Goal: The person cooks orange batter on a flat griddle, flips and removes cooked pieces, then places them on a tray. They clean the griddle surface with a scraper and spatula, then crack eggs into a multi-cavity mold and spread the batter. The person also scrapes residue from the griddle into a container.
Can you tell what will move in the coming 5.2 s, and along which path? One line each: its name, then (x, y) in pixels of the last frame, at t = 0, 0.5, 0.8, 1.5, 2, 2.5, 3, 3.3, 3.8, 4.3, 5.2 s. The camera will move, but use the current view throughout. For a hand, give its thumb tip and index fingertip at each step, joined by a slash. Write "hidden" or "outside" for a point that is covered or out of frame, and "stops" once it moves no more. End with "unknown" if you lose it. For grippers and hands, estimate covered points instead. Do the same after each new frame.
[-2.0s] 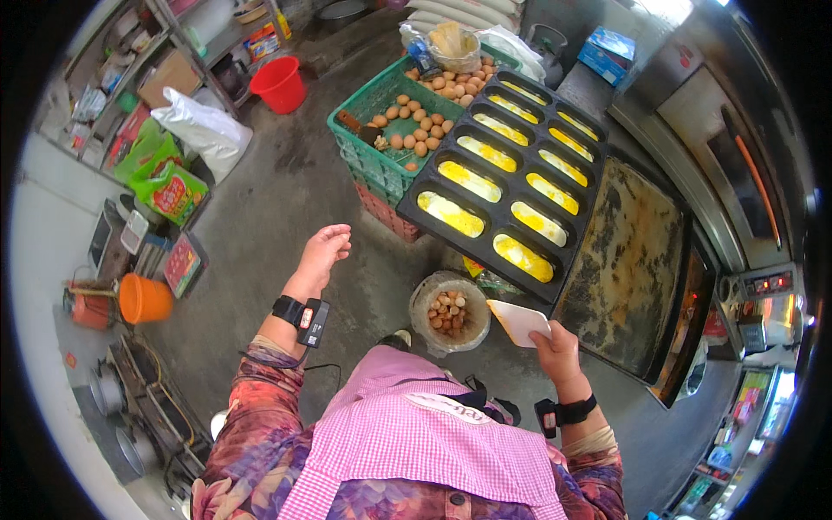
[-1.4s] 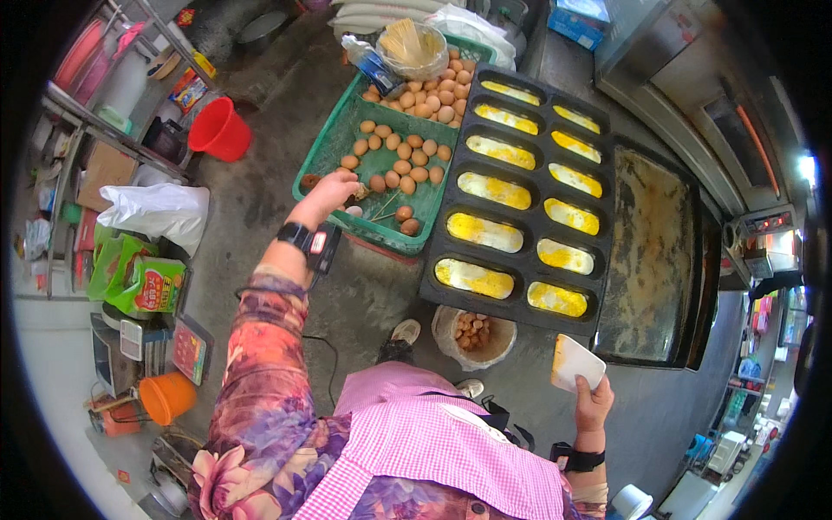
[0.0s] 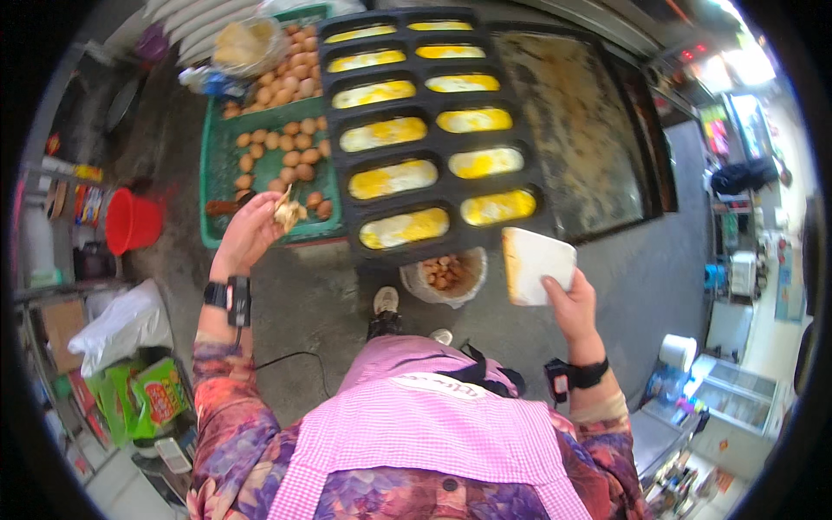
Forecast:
white plastic dough scraper: (537, 266) (580, 300) (608, 320) (624, 283) (599, 302) (622, 296) (613, 312) (607, 288) (623, 292) (609, 272) (625, 251)
crumpled stained wiping rag: (289, 211) (552, 248) (596, 266) (579, 318) (593, 282) (598, 316) (591, 301) (578, 336) (588, 250) (616, 194) (618, 221)
left hand: (273, 204)/(283, 195) (552, 255)/(546, 231) (600, 280)/(597, 267) (578, 322)/(579, 314) (591, 288)/(597, 282) (585, 331)/(592, 326) (592, 299)/(594, 295) (582, 316)/(582, 314) (580, 243)/(581, 239) (613, 189)/(611, 187) (608, 218)/(610, 222)
right hand: (546, 283)/(549, 265) (588, 312)/(587, 297) (610, 332)/(612, 322) (625, 298)/(626, 289) (607, 311)/(609, 302) (626, 306)/(626, 295) (627, 318)/(620, 300) (620, 293)/(617, 278) (631, 293)/(630, 287) (619, 271)/(619, 261) (635, 242)/(632, 225)

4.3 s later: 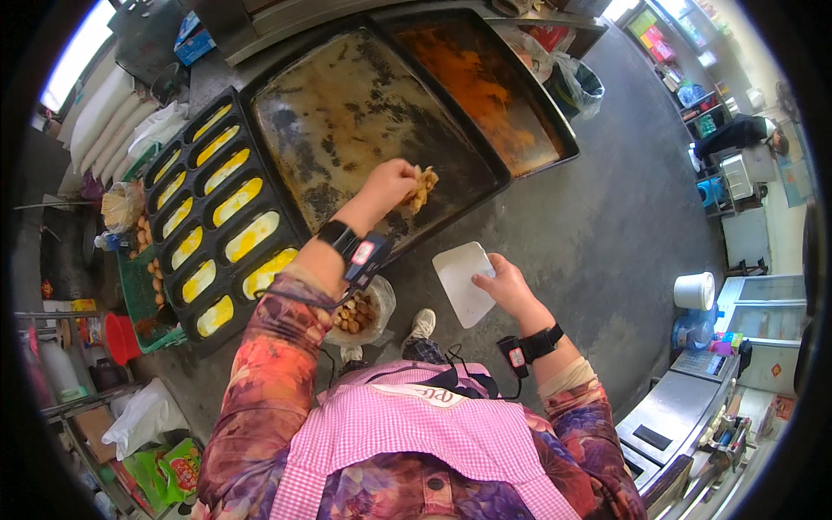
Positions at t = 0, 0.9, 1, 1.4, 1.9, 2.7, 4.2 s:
white plastic dough scraper: (464, 282) (472, 250) (471, 250) (474, 246) (471, 244) (464, 287) outside
crumpled stained wiping rag: (421, 187) (441, 218) (423, 229) (372, 262) (363, 267) (316, 320) (480, 463)
left hand: (414, 183)/(415, 181) (430, 220)/(437, 222) (412, 232)/(417, 233) (358, 268)/(363, 267) (361, 264)/(366, 261) (309, 320)/(311, 317) (483, 457)/(488, 455)
right hand: (475, 277)/(482, 260) (480, 233)/(481, 209) (480, 232)/(481, 209) (481, 230)/(486, 207) (481, 232)/(487, 208) (475, 278)/(480, 254) outside

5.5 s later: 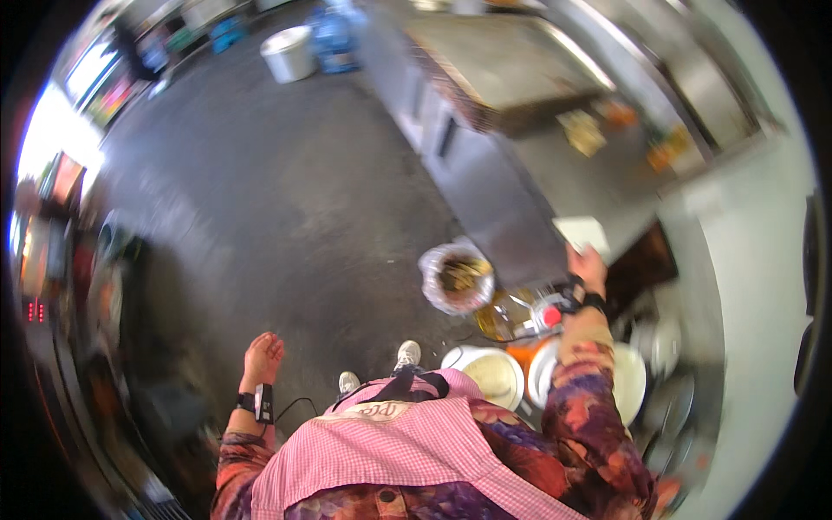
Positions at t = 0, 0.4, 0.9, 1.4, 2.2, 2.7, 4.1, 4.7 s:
white plastic dough scraper: (581, 235) (591, 221) hidden hidden hidden hidden hidden hidden
black baking tray with mottled tan stains: (131, 459) (131, 459) (131, 459) (131, 459) (129, 461) (140, 443) (169, 439) (192, 456)
left hand: (268, 338)/(271, 334) (229, 436)/(229, 433) (207, 492)/(209, 489) (223, 516)/(222, 512) (203, 507)/(202, 501) (183, 473)/(182, 468) (205, 483)/(208, 479) (243, 511)/(247, 503)
right hand: (576, 246)/(581, 245) (563, 227)/(570, 220) (319, 236)/(326, 221) (147, 389)/(147, 381) (143, 433)/(144, 430) (160, 388)/(159, 382) (181, 407)/(180, 403) (182, 432)/(180, 430)

